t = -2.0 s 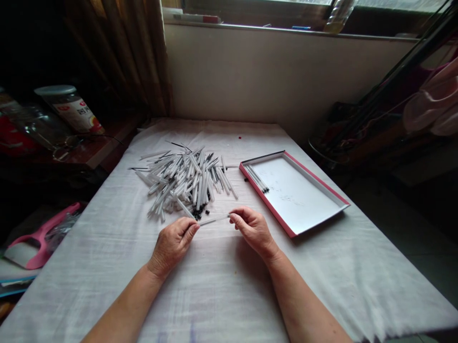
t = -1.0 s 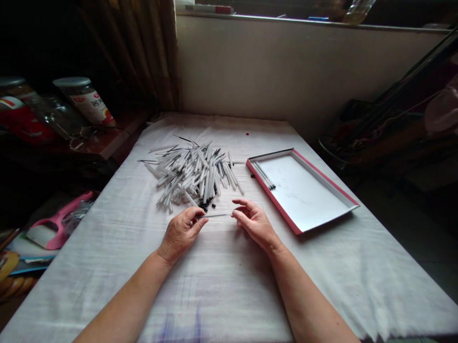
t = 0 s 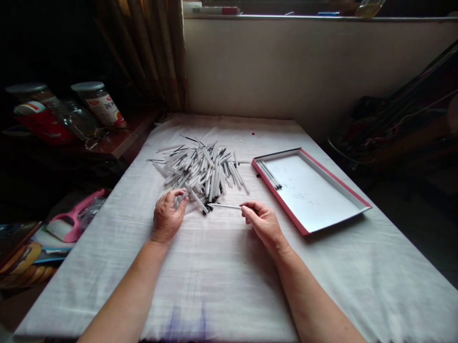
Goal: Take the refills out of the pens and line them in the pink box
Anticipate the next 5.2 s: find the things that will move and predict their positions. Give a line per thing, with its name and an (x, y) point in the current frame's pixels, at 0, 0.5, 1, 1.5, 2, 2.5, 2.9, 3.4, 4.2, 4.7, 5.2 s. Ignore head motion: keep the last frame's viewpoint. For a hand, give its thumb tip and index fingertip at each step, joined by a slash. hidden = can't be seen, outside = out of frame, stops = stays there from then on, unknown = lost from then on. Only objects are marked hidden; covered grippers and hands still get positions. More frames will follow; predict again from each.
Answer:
translucent white pen: (229, 207) (227, 206) (225, 212) (224, 216) (224, 215) (281, 163) (271, 170) (271, 170) stops
translucent white pen barrel: (242, 181) (242, 181) (242, 181) (242, 181) (242, 181) (242, 181) (242, 181) (242, 181) (240, 181) (232, 190) (214, 203)
clear pen cap: (180, 198) (202, 205) (207, 212) hidden hidden hidden hidden hidden hidden hidden hidden
left hand: (186, 198)/(184, 194) (203, 209)/(204, 206) (208, 214)/(210, 211) (209, 218)/(210, 216) (210, 217)/(212, 215) (210, 214)/(213, 208) (210, 214)/(213, 209) (209, 214)/(214, 210) (210, 214)/(214, 210) (204, 209)/(206, 197) (208, 212)/(209, 196)
right hand: (241, 208)/(240, 208) (243, 207)/(240, 208) (241, 210)/(239, 211) (236, 216)/(234, 218) (236, 216)/(233, 217) (290, 169)/(290, 171) (276, 174)/(274, 175) (276, 173)/(273, 174) (244, 190)/(249, 190) (247, 193)/(245, 190) (232, 196)/(228, 193)

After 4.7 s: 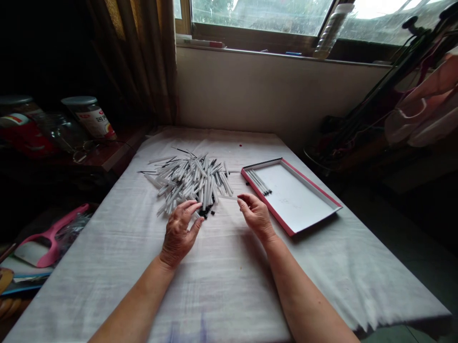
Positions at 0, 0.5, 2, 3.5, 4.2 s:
translucent white pen barrel: (226, 197) (210, 210) (206, 210) (211, 214) (217, 218)
thin black ink refill: hidden hidden (239, 201) (208, 216) hidden
left hand: (201, 217)/(202, 205) (205, 220)/(205, 204) (198, 216)/(201, 209) (202, 219)/(207, 211) (205, 222)/(210, 216)
right hand: (240, 200)/(237, 197) (227, 203)/(223, 201) (259, 192)/(255, 195) (229, 214)/(227, 210) (228, 214)/(228, 225)

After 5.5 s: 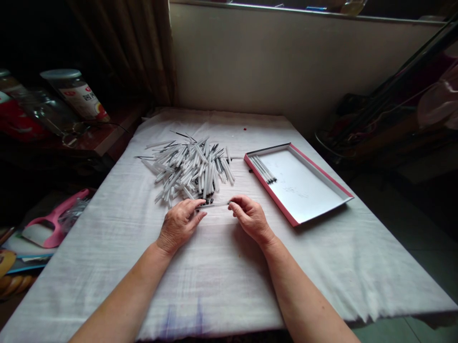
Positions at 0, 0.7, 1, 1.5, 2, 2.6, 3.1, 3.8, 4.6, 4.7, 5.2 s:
translucent white pen barrel: (213, 205) (216, 204) (216, 204) (217, 203) (216, 204) (214, 207) (218, 200) (225, 194) (227, 196) (226, 197) (223, 206)
clear pen cap: hidden hidden hidden hidden hidden hidden hidden (188, 198) (202, 198) (202, 200) (206, 210)
left hand: (204, 211)/(205, 202) (196, 205)/(195, 216) (198, 206)/(198, 211) (199, 206)/(197, 215) (200, 207)/(199, 212) (200, 208)/(198, 206) (176, 194)/(172, 190) (194, 200)/(189, 196) (204, 203)/(204, 200) (204, 205)/(205, 201) (208, 212)/(209, 209)
right hand: (230, 204)/(228, 205) (234, 201)/(233, 201) (235, 200)/(234, 200) (236, 199)/(235, 198) (234, 199)/(233, 198) (229, 203)/(230, 201) (238, 200)/(232, 196) (242, 196)/(239, 193) (249, 190)/(247, 193) (248, 190)/(246, 193) (241, 196)/(240, 200)

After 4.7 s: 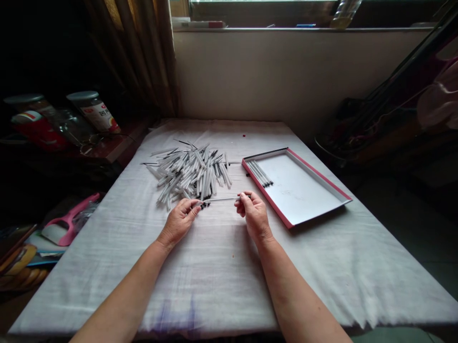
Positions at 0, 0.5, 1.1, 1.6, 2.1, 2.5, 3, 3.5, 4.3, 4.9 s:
translucent white pen barrel: (220, 199) (217, 208) (216, 216) (216, 212) (269, 165) (262, 171) stops
translucent white pen barrel: hidden hidden hidden hidden hidden hidden hidden (226, 177) (231, 179) (213, 196)
clear pen cap: (199, 202) (202, 211) hidden hidden hidden hidden hidden hidden hidden hidden
left hand: (200, 207)/(202, 204) (204, 214)/(206, 210) (208, 221)/(211, 220) (207, 217)/(210, 212) (206, 213)/(208, 212) (205, 213)/(208, 212) (204, 213)/(208, 212) (204, 212)/(207, 215) (204, 214)/(207, 215) (203, 209)/(204, 197)
right hand: (240, 192)/(240, 196) (234, 198)/(234, 202) (226, 218)/(221, 219) (228, 214)/(222, 217) (274, 169)/(273, 169) (264, 170)/(263, 171) (255, 166)/(255, 165) (230, 183)/(234, 184) (237, 187)/(241, 187) (227, 198)/(226, 195)

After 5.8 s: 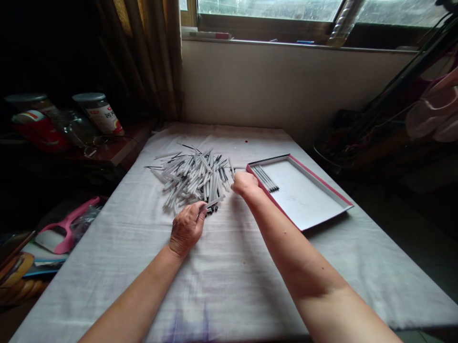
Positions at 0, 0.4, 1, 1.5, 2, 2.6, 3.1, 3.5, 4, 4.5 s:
translucent white pen barrel: (208, 206) (217, 204) (210, 202) (210, 203) (221, 210) stops
thin black ink refill: (233, 174) (250, 191) (223, 198) hidden hidden hidden hidden hidden hidden hidden
left hand: (205, 210)/(206, 204) (209, 213)/(210, 206) (205, 209)/(207, 203) (204, 210)/(207, 203) (211, 217)/(217, 210) stops
right hand: (233, 186)/(235, 183) (239, 193)/(239, 194) (224, 201)/(217, 191) (218, 209)/(216, 207) (240, 207)/(236, 201) (238, 210)/(233, 208) (238, 208)/(241, 222) (238, 211)/(236, 214) (237, 212)/(236, 218) (237, 214)/(235, 212)

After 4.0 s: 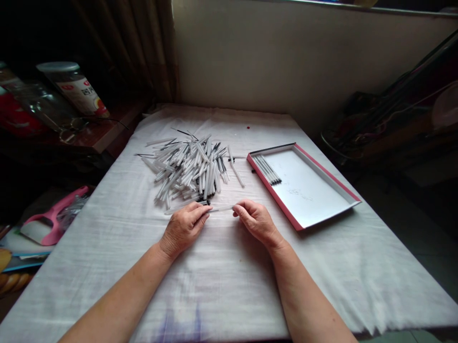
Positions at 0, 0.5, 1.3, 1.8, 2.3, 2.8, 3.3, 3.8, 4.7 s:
translucent white pen barrel: (219, 209) (219, 208) (219, 207) (219, 207) (218, 207) (223, 200) (223, 202) (221, 203) (220, 219)
clear pen cap: hidden hidden hidden hidden hidden hidden hidden (196, 204) (206, 220)
left hand: (207, 215)/(214, 208) (206, 215)/(214, 208) (208, 213)/(207, 212) (209, 214)/(207, 211) (208, 213)/(207, 213) (176, 194)/(174, 192) (173, 194)/(174, 192) (196, 208)/(199, 201) (209, 224)/(209, 221)
right hand: (234, 207)/(233, 213) (234, 209)/(232, 207) (237, 205)/(235, 203) (238, 204)/(236, 202) (237, 205)/(235, 200) (239, 201)/(239, 202) (240, 202)/(238, 201) (239, 204)/(237, 202) (232, 219)/(228, 220)

